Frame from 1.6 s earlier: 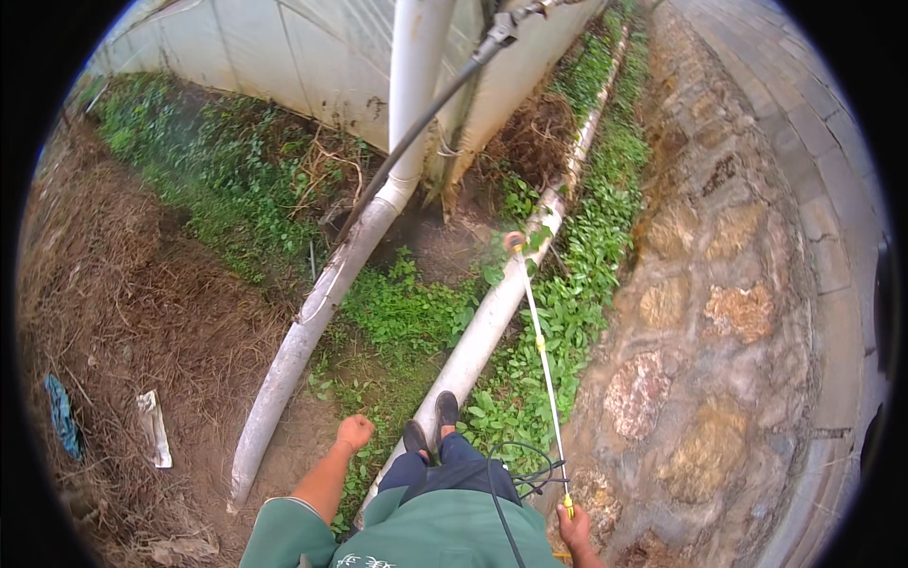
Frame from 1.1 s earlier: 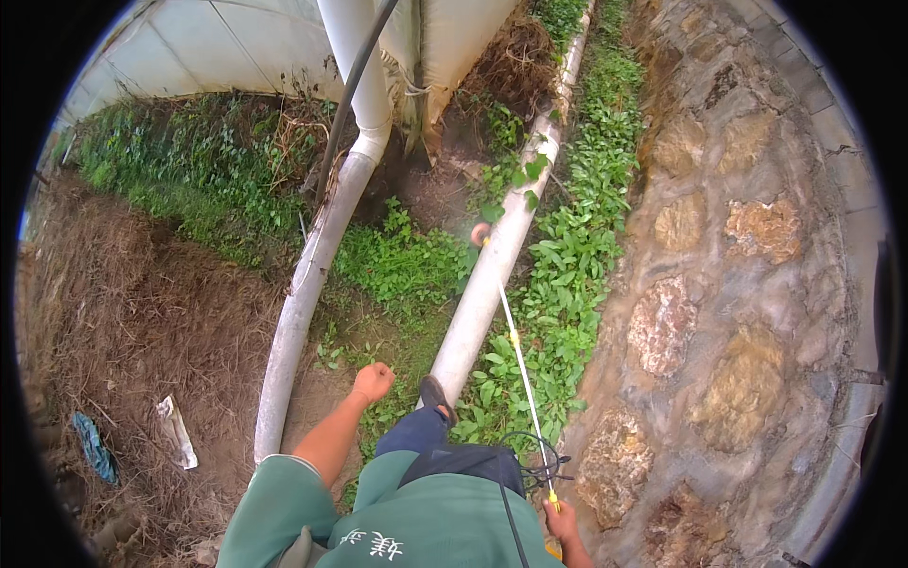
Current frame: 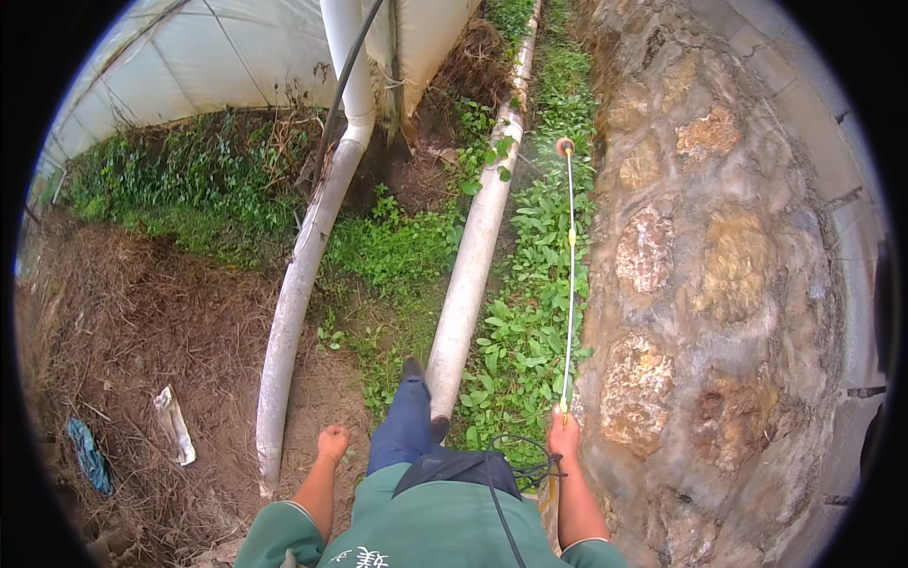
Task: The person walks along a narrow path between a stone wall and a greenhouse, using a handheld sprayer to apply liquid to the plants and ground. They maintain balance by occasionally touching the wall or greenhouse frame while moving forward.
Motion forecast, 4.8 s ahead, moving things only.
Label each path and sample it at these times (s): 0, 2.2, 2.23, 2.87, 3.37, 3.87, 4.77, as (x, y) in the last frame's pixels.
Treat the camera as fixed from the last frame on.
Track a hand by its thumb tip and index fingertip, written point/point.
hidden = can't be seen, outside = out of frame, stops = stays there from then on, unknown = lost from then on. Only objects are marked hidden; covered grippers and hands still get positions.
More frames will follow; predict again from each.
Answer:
spray wand with orange nozzle and yellow fittings: (572, 239) (513, 425) (517, 432) (511, 455) (499, 445) (485, 464) (482, 363)
left hand: (344, 431)/(345, 435) (440, 397)/(432, 391) (443, 399)/(435, 393) (730, 438)/(746, 432) (761, 494)/(791, 493) stops
right hand: (557, 411)/(555, 424) (472, 549)/(474, 557) (470, 558)/(472, 566) outside outside outside (350, 482)/(343, 486)

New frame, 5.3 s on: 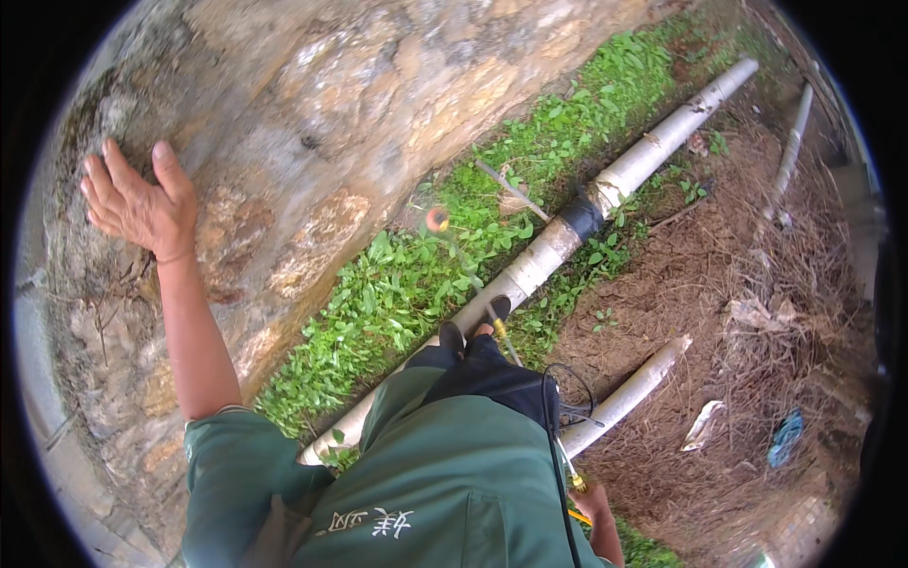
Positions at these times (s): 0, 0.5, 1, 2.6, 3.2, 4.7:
spray wand with orange nozzle and yellow fittings: (499, 328) (522, 357) (569, 377) (522, 411) (622, 215) (745, 212)
left hand: (171, 139)/(116, 136) (165, 132)/(113, 133) (170, 130)/(118, 125) (150, 121)/(114, 127) (144, 147)/(108, 148) outside
right hand: (573, 492)/(578, 494) (513, 521)/(514, 528) (495, 516)/(497, 521) (455, 522)/(457, 524) (562, 393)/(560, 402) (670, 316)/(666, 325)

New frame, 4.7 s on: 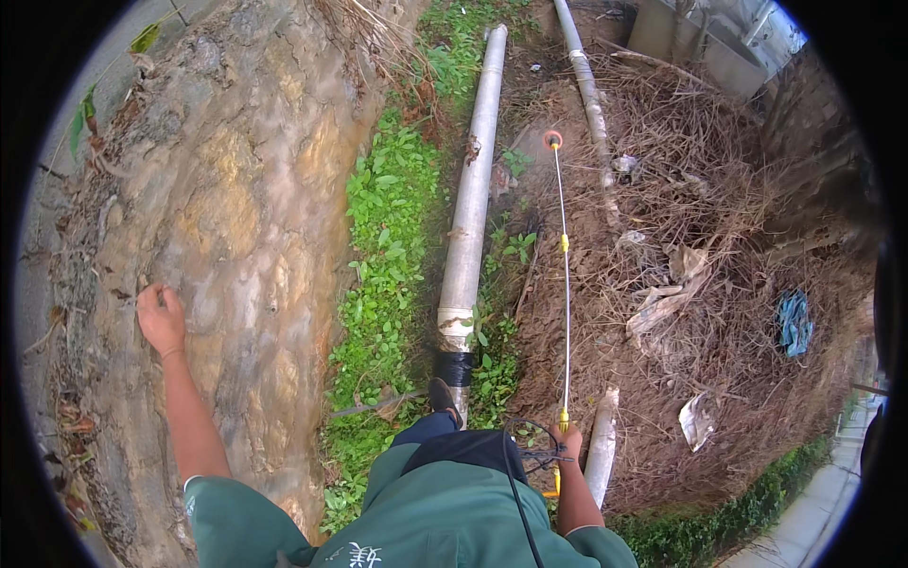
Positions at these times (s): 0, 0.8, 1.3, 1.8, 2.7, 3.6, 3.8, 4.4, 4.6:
spray wand with orange nozzle and yellow fittings: (565, 244) (475, 196) (500, 140) (487, 255) (476, 51) (510, 60) (522, 43) (477, 85) (477, 57)
left hand: (163, 289)/(161, 288) (171, 298)/(168, 298) (164, 302)/(163, 301) (162, 305)/(160, 307) (244, 139)/(239, 143) (470, 76)/(468, 74) (469, 81)/(466, 79) (439, 108)/(435, 110) (455, 91)/(451, 93)
right hand: (553, 429)/(560, 433) (540, 390)/(547, 391) (530, 328)/(534, 337) (554, 400)/(557, 407) (506, 151)/(508, 169) (546, 126)/(548, 141) (552, 107)/(551, 124) (579, 108)/(593, 118) (558, 100)/(569, 109)

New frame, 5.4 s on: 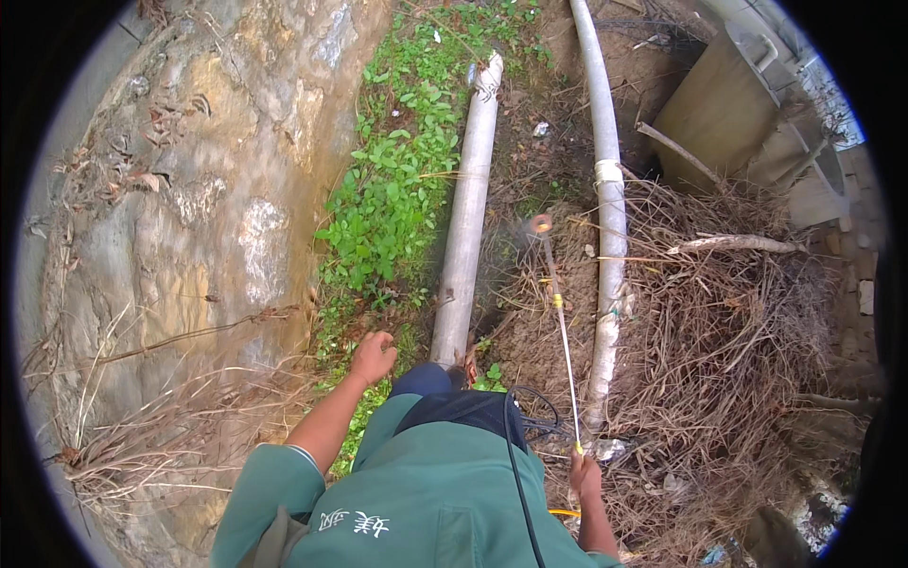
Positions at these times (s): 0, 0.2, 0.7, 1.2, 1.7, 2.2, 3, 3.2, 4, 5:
spray wand with orange nozzle and yellow fittings: (558, 301) (561, 302) (526, 229) (467, 174) (522, 111) (486, 57) (456, 78) (484, 87) outside (476, 2)
left hand: (392, 351)/(388, 341) (395, 328)/(390, 318) (390, 261)/(385, 254) (394, 189)/(389, 185) (390, 119)/(383, 114) (384, 11)/(373, 2) outside outside (348, 3)/outside (319, 26)/(311, 24)
right hand: (575, 454)/(578, 466) (572, 456)/(572, 468) (558, 381)/(555, 397) (563, 313)/(564, 335) (571, 220)/(569, 237) (562, 150)/(565, 164) (568, 133)/(566, 138) (573, 140)/(578, 152) (546, 73)/(550, 87) (536, 66)/(541, 80)

